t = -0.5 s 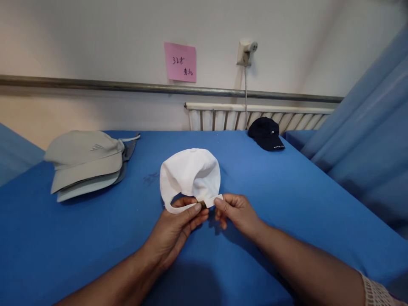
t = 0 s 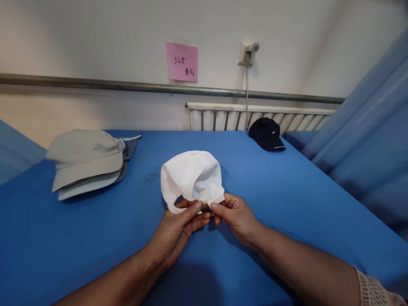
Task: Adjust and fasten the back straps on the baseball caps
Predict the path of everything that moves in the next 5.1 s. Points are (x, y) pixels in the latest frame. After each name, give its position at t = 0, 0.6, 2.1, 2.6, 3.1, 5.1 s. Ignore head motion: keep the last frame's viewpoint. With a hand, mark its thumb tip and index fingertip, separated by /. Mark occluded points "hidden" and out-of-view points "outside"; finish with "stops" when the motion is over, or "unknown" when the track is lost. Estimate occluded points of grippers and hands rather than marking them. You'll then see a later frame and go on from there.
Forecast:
white baseball cap with black logo: (191, 178) (192, 179) (194, 178) (200, 174) (200, 177) (198, 184)
left hand: (206, 205)/(200, 204) (207, 207)/(207, 203) (208, 213)/(205, 208) (185, 202)/(189, 184) (183, 203)/(187, 183) (160, 181)/(165, 171)
right hand: (211, 206)/(211, 209) (210, 208)/(208, 209) (211, 206)/(212, 207) (223, 189)/(223, 187) (231, 179)/(230, 184) (241, 173)/(235, 172)

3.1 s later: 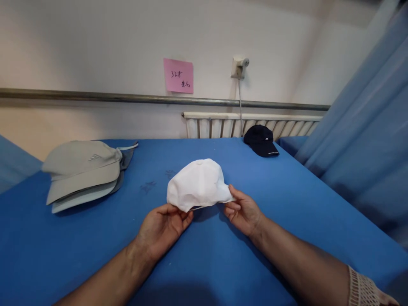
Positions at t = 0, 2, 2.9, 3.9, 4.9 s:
white baseball cap with black logo: (198, 184) (196, 192) (185, 186) (247, 152) (292, 163)
left hand: (182, 211)/(186, 191) (159, 190)/(164, 180) (166, 186)/(174, 173) (178, 192)/(187, 189) (182, 201)/(188, 191)
right hand: (229, 186)/(228, 190) (238, 179)/(233, 179) (215, 202)/(211, 198) (271, 174)/(273, 173) (314, 188)/(319, 187)

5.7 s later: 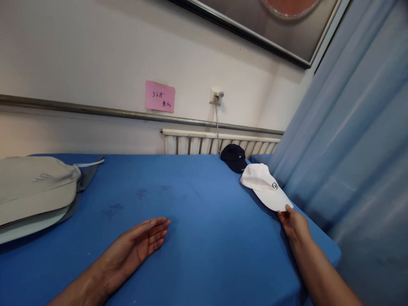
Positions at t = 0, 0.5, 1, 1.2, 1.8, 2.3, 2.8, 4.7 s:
left hand: (160, 225)/(164, 220) (159, 224)/(164, 220) (159, 225)/(164, 221) (161, 225)/(165, 221) (151, 222)/(151, 218) (52, 223)/(41, 224) (66, 213)/(69, 207) unknown
right hand: (283, 206)/(286, 206) (277, 201)/(280, 201) (274, 205)/(274, 205) (273, 206)/(274, 206) (254, 215)/(256, 210) (182, 227)/(184, 222) (183, 230)/(183, 225) (185, 235)/(185, 231)

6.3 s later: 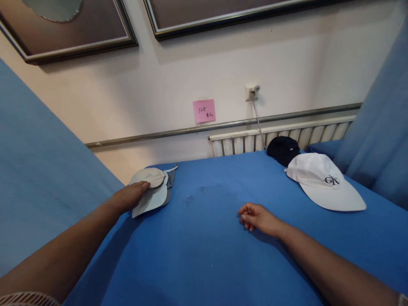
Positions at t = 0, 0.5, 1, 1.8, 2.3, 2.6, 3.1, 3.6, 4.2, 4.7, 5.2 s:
beige baseball cap: (146, 179) (146, 179) (154, 162) (240, 197) (242, 195) (229, 184) (229, 185) (226, 184) (224, 184) (223, 185) (222, 187)
left hand: (143, 194)/(150, 190) (146, 199)/(145, 194) (140, 182)/(144, 173) (200, 184)/(200, 181) (229, 208)/(230, 206) (212, 186)/(208, 178) (215, 183)/(209, 177) (212, 186)/(205, 178) (230, 218)/(233, 218) (225, 206)/(225, 212) (225, 209)/(225, 214)
right hand: (240, 218)/(240, 215) (239, 220)/(239, 217) (237, 218)/(238, 216) (257, 188)/(257, 185) unknown

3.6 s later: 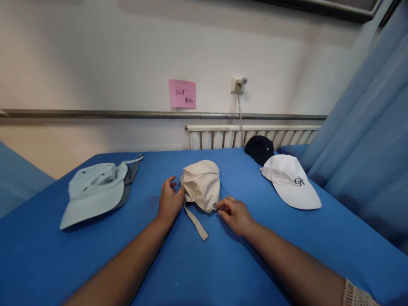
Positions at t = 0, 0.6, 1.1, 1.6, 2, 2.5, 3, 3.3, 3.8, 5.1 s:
left hand: (185, 187)/(177, 177) (204, 227)/(207, 226) (198, 213)/(198, 219) (198, 217)/(197, 222) (199, 219)/(199, 225) (200, 221)/(201, 226) (199, 222)/(200, 227) (200, 221)/(201, 225) (201, 220)/(205, 222) (201, 218)/(202, 222)
right hand: (220, 213)/(217, 210) (213, 214)/(209, 211) (214, 218)/(212, 213) (213, 218)/(210, 216) (213, 218)/(210, 214) (213, 221)/(209, 218) (215, 221)/(211, 216) (215, 218)/(210, 213) (216, 217)/(211, 212) (214, 221)/(209, 218)

